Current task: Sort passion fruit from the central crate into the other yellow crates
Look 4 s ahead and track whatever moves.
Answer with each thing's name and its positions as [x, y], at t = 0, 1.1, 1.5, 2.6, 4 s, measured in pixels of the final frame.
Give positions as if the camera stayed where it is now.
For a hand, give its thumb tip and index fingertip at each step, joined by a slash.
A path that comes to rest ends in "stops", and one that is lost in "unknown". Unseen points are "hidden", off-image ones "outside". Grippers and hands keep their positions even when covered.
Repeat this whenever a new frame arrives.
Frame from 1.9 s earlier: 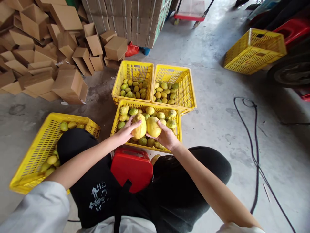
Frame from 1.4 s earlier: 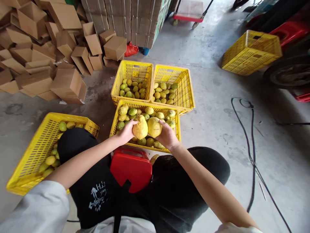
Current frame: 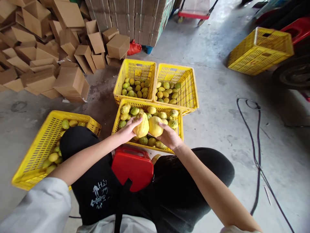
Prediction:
left hand: [143, 117]/[143, 118] [146, 123]/[141, 115] [140, 120]/[141, 113] [141, 119]/[143, 114] [147, 122]/[146, 118]

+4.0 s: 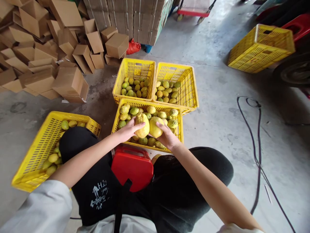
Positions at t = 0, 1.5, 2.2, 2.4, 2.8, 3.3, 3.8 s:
smooth yellow fruit: [156, 127] [155, 125] [154, 127] [156, 125] [155, 129] [154, 130] [153, 132]
left hand: [146, 123]/[145, 118] [139, 116]/[140, 116] [142, 121]/[139, 115] [145, 121]/[140, 113] [146, 126]/[144, 122] [146, 124]/[142, 119] [146, 124]/[140, 122]
right hand: [156, 122]/[156, 120] [158, 121]/[156, 120] [158, 124]/[156, 120] [158, 122]/[155, 119] [153, 125]/[154, 120] [158, 127]/[156, 121] [150, 127]/[150, 125]

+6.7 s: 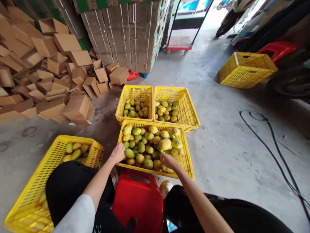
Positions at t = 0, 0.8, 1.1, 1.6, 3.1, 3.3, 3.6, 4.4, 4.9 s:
light green fruit: [129, 153] [129, 153] [131, 156] [130, 154] [120, 132] [123, 113] [133, 129] [137, 136] [137, 138]
bumpy yellow-green fruit: [149, 150] [149, 150] [149, 150] [142, 147] [154, 137] [153, 130] [158, 133] [161, 138] [162, 139]
left hand: [124, 151]/[126, 147] [129, 159]/[132, 151] [133, 159]/[128, 152] [132, 156]/[127, 151] [126, 129]/[127, 130] [128, 111]/[124, 112] [135, 119]/[136, 122] [138, 127]/[139, 129] [138, 129]/[141, 131]
right hand: [163, 158]/[159, 156] [163, 164]/[161, 165] [163, 164]/[161, 166] [141, 148]/[139, 146] [155, 144]/[151, 133] [150, 132]/[150, 126] [163, 122]/[155, 127] [167, 132]/[160, 130] [162, 135]/[158, 134]

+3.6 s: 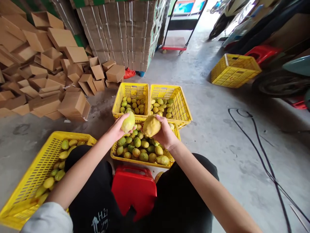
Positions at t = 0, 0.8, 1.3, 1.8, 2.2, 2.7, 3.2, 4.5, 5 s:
light green fruit: [128, 122] [132, 129] [133, 131] [131, 129] [130, 128] [131, 130] [129, 125] [131, 130] [128, 130]
bumpy yellow-green fruit: [152, 126] [155, 131] [156, 132] [160, 130] [157, 130] [161, 132] [160, 129] [160, 132] [161, 133]
left hand: [131, 113]/[132, 116] [134, 121]/[135, 123] [133, 123]/[136, 124] [130, 119]/[134, 123] [127, 120]/[133, 121] [129, 120]/[135, 123] [124, 120]/[132, 120] [128, 122]/[136, 123] [125, 120]/[133, 122]
right hand: [156, 115]/[149, 120] [160, 124]/[153, 123] [155, 127]/[152, 127] [162, 124]/[157, 123] [164, 125]/[156, 123] [164, 122]/[156, 124] [165, 122]/[159, 122] [166, 122]/[157, 123] [165, 123]/[157, 124]

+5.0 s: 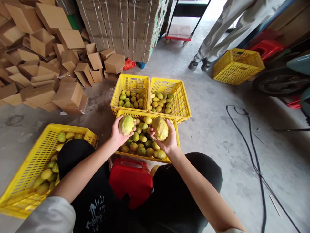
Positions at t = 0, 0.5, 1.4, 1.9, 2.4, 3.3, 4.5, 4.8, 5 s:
light green fruit: [126, 125] [128, 126] [131, 123] [131, 125] [131, 124] [133, 126] [135, 128] [135, 125] [134, 125]
bumpy yellow-green fruit: [160, 128] [155, 127] [152, 127] [157, 131] [154, 128] stops
left hand: [124, 115]/[132, 117] [124, 119]/[132, 119] [127, 119]/[132, 115] [128, 117]/[134, 118] [128, 118]/[133, 118] [132, 119]/[136, 118] [131, 121]/[139, 120] [131, 120]/[136, 118] [134, 120]/[136, 119]
right hand: [165, 119]/[157, 120] [163, 123]/[155, 118] [160, 124]/[156, 119] [162, 120]/[154, 122] [160, 122]/[155, 120] [159, 122]/[153, 120] [162, 123]/[154, 122] [163, 121]/[156, 120] [161, 121]/[155, 121]

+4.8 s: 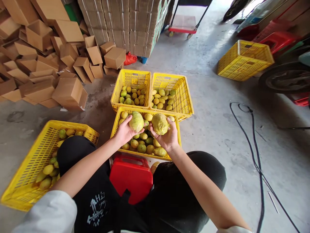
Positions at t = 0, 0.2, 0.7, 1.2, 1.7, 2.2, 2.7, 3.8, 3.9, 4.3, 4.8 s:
bumpy yellow-green fruit: [160, 124] [158, 125] [156, 125] [156, 126] [156, 124] [153, 125] [156, 127] [156, 126] [156, 125] [161, 126] [161, 126]
right hand: [166, 118]/[158, 117] [163, 118]/[157, 118] [164, 121]/[156, 117] [161, 118]/[153, 120] [162, 121]/[157, 118] [162, 122]/[154, 119] [158, 121]/[153, 119] [163, 120]/[156, 119] [165, 121]/[158, 118] [165, 118]/[158, 118] [168, 119]/[160, 118]

